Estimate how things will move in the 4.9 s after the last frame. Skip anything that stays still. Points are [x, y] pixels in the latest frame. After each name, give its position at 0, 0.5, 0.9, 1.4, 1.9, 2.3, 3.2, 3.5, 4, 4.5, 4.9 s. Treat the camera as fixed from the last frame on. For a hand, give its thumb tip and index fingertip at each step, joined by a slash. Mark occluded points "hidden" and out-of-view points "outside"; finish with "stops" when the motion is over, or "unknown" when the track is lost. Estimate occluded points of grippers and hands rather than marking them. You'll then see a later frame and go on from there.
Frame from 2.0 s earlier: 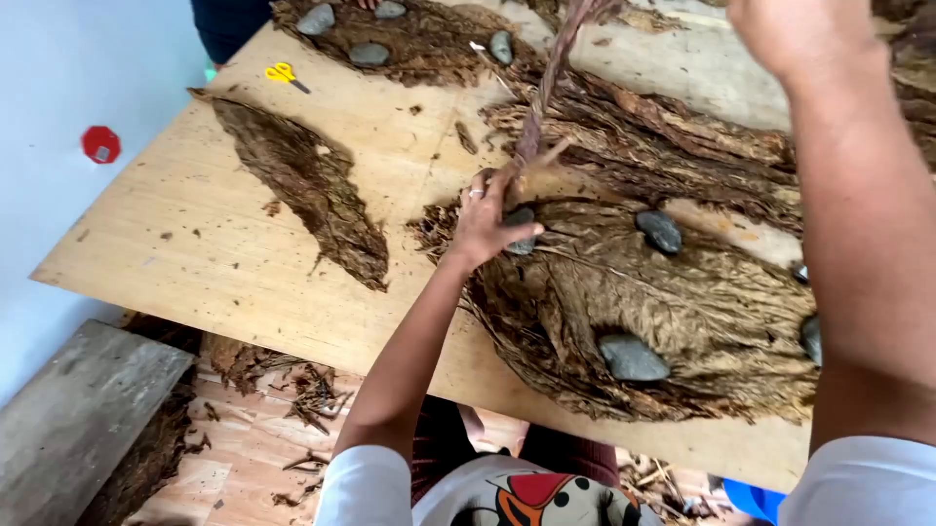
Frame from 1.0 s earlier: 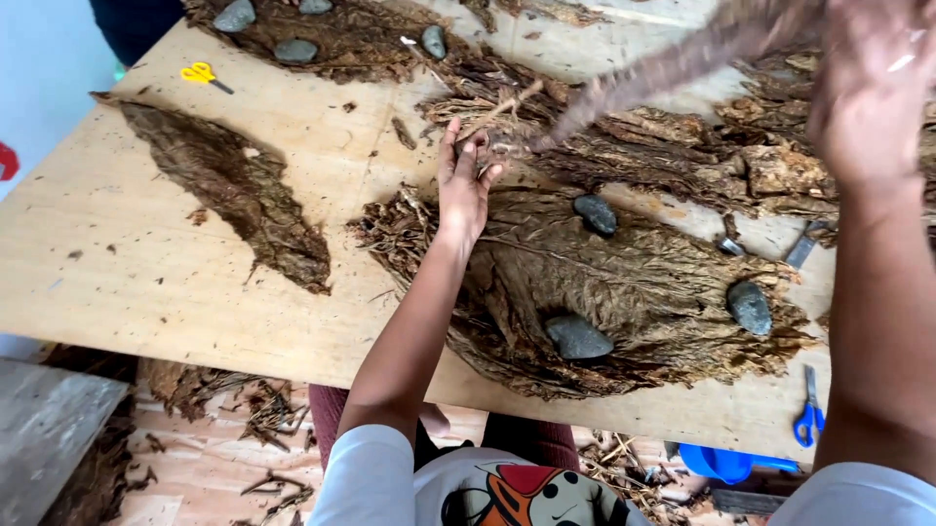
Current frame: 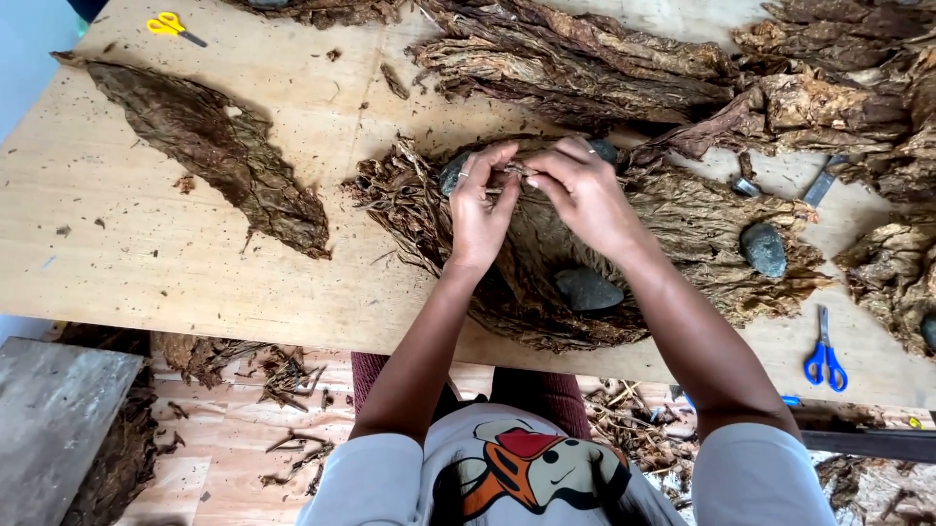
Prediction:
long brown tobacco leaf: [695, 136] [713, 127] [696, 139] [656, 151] [557, 141] [491, 187] [456, 205] [543, 184] [566, 201] [553, 193] [566, 176]
left hand: [514, 176]/[513, 145] [537, 201]/[543, 185] [543, 214]/[546, 202] [460, 178]/[456, 173] [370, 152]/[372, 150] [304, 171]/[278, 155] [533, 182]/[539, 180] [547, 179]/[559, 178] [565, 207]/[565, 199] [534, 132]/[524, 123] [583, 135]/[552, 130]
right hand: [533, 183]/[526, 171] [573, 194]/[574, 195] [612, 194]/[606, 193] [787, 430]/[792, 414] [761, 410]/[795, 385] [664, 302]/[677, 280] [604, 256]/[608, 229] [603, 197]/[604, 179] [588, 188]/[598, 191] [583, 210]/[601, 210] [613, 200]/[612, 203]

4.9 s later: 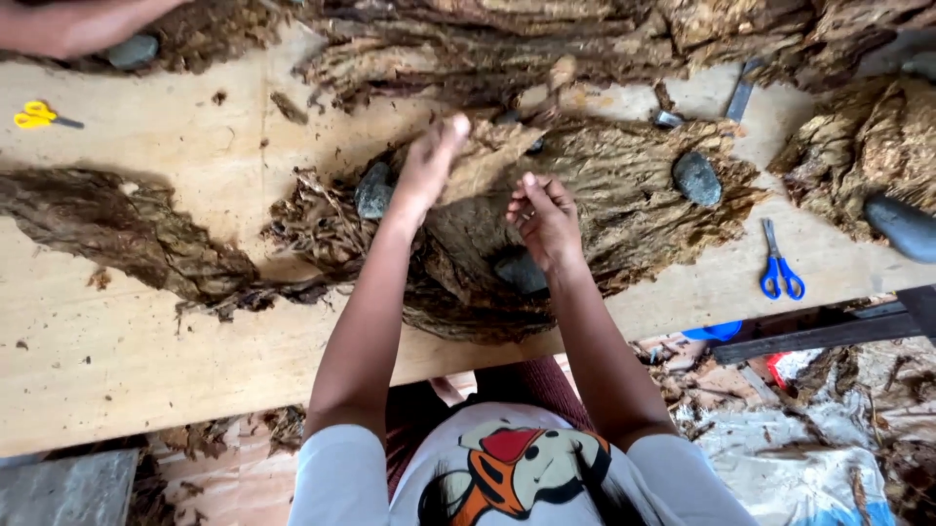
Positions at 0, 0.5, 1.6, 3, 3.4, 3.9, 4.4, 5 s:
long brown tobacco leaf: [471, 168] [486, 175] [532, 185] [544, 223] [537, 225] [538, 227] [535, 227] [552, 219]
left hand: [467, 127]/[445, 125] [481, 156]/[483, 176] [520, 139]/[516, 122] [591, 258]/[598, 187] [593, 256]/[604, 175] [585, 244]/[608, 178] [592, 217]/[616, 171] [534, 228]/[542, 178]
right hand: [525, 178]/[527, 182] [527, 160]/[538, 154] [617, 226]/[614, 227] [635, 176]/[641, 184] [612, 208]/[635, 177] [680, 215]/[679, 214] [619, 204]/[613, 198] [594, 205]/[630, 166]

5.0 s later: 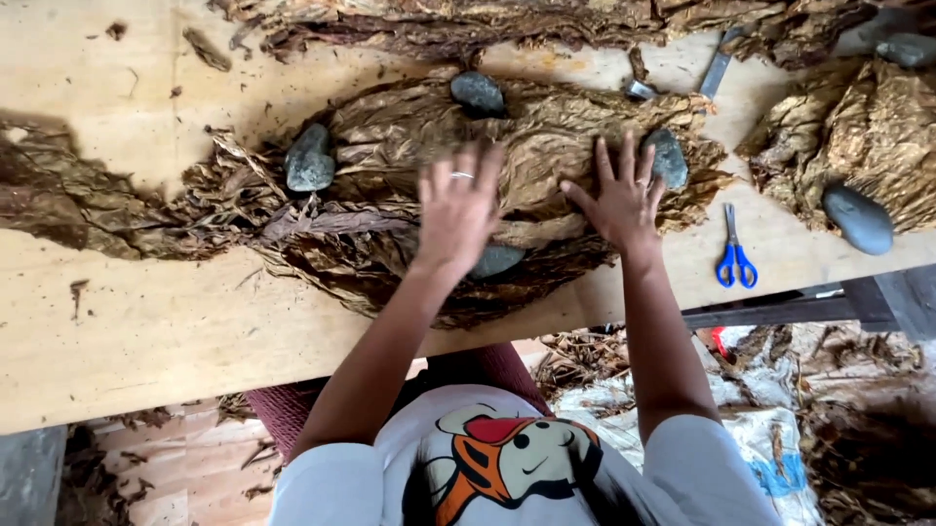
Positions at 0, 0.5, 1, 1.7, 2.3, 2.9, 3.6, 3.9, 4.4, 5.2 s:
long brown tobacco leaf: [512, 197] [493, 180] [501, 140] [484, 144] [448, 203] [459, 224] [461, 222] [447, 214] [449, 223] [440, 224]
left hand: [491, 206]/[502, 151] [439, 129]/[433, 136] [432, 29]/[436, 40] [468, 183]/[470, 163] [445, 315]/[447, 314] [339, 238]/[331, 218] [326, 239]/[318, 244] [283, 211]/[260, 215] [278, 208]/[265, 196] [293, 248]/[262, 220]
right hand: [558, 184]/[600, 140] [523, 237]/[526, 224] [589, 230]/[587, 224] [522, 169]/[509, 150] [486, 240]/[488, 149] [377, 201]/[366, 193] [358, 174]/[359, 170] [348, 167]/[347, 165] [303, 171]/[300, 162] [285, 248]/[321, 239]

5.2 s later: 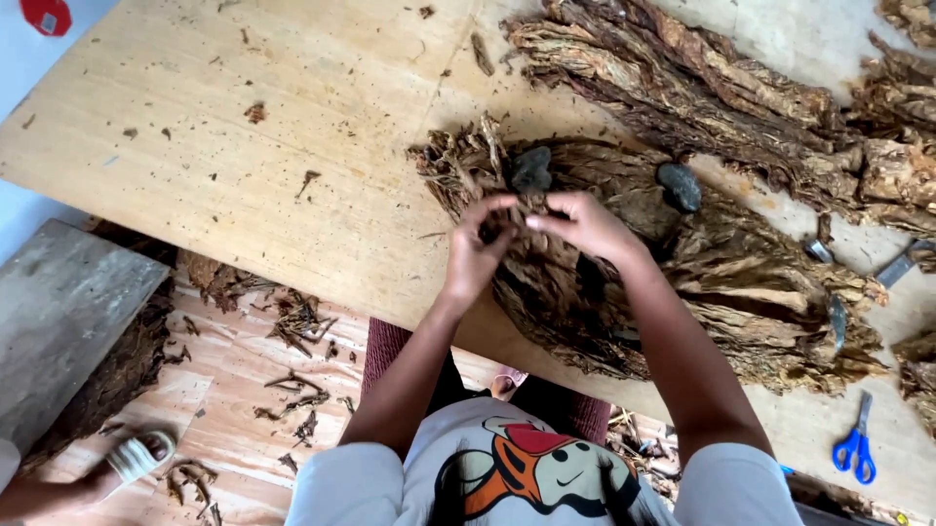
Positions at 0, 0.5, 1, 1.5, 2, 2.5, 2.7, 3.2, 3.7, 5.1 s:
long brown tobacco leaf: [665, 270] [663, 257] [660, 253] [664, 267] [664, 259] [666, 254] [662, 252] [674, 253] [670, 254] [663, 258]
long speckled grey stone: [531, 169] [531, 169] [528, 141] [568, 133] [531, 164] [526, 157] [519, 162] [524, 167] stops
left hand: [517, 229]/[517, 197] [547, 208]/[534, 160] [534, 212]/[521, 160] [543, 214]/[532, 154] [533, 201]/[515, 141] [505, 177]/[504, 133] [498, 186]/[499, 143] [479, 203]/[501, 178] [515, 219]/[523, 214] [556, 246]/[569, 227]
right hand: [524, 226]/[556, 233] [541, 136]/[554, 134] [533, 163]/[531, 143] [550, 121]/[563, 95] [519, 178]/[537, 147] [510, 181]/[527, 145] [505, 195]/[519, 147] [525, 166]/[534, 139] [565, 226]/[559, 224] [567, 298]/[561, 299]

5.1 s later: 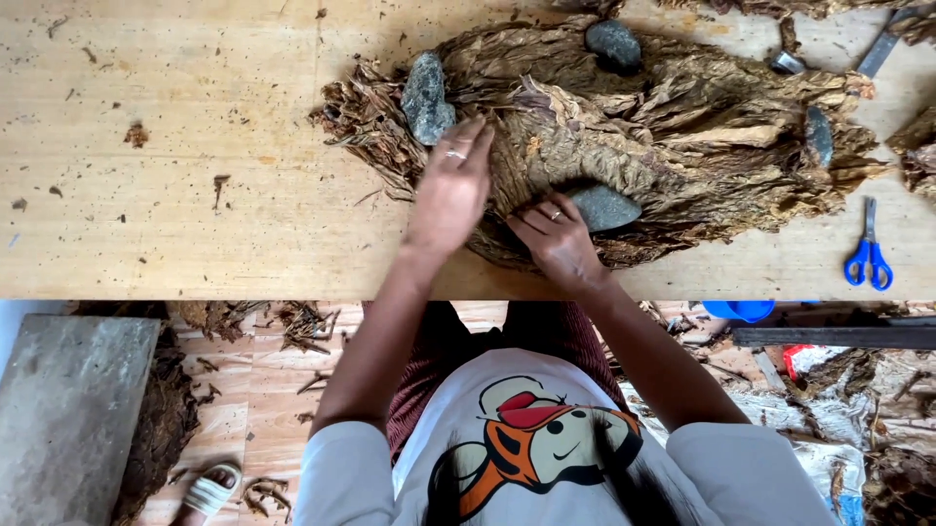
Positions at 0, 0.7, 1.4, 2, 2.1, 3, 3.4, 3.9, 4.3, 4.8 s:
flat smooth grey stone: [603, 209] [603, 209] [603, 209] [603, 209] [603, 209] [607, 216] [623, 190] [546, 182] [525, 194] [528, 198]
left hand: [485, 168]/[491, 142] [521, 199]/[506, 146] [516, 174]/[511, 177] [518, 213]/[537, 199] [529, 223]/[548, 195] [550, 210]/[555, 206] [555, 217]/[547, 217] [536, 242]/[543, 231] [525, 249]/[539, 231] [595, 225]/[594, 211]
right hand: [515, 219]/[510, 222] [584, 143]/[595, 106] [551, 206]/[545, 197] [553, 225]/[558, 224] [568, 214]/[571, 215] [591, 241]/[632, 206] [608, 216]/[652, 180] [535, 192]/[564, 160] [528, 198]/[541, 174] [631, 213]/[635, 194]

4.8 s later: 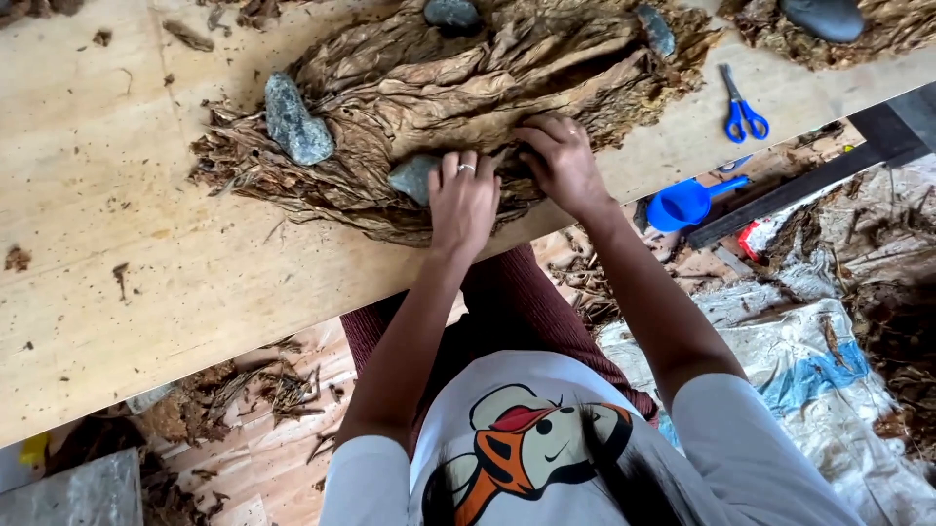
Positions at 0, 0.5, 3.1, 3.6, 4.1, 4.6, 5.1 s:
long brown tobacco leaf: [468, 105] [469, 102] hidden hidden [420, 76] [450, 83] [451, 80]
dark oval stone: [450, 13] [450, 13] hidden hidden hidden [419, 30] outside
left hand: [494, 179]/[486, 167] [511, 179]/[501, 179] unknown
right hand: [519, 155]/[513, 136] [533, 171]/[543, 176] unknown

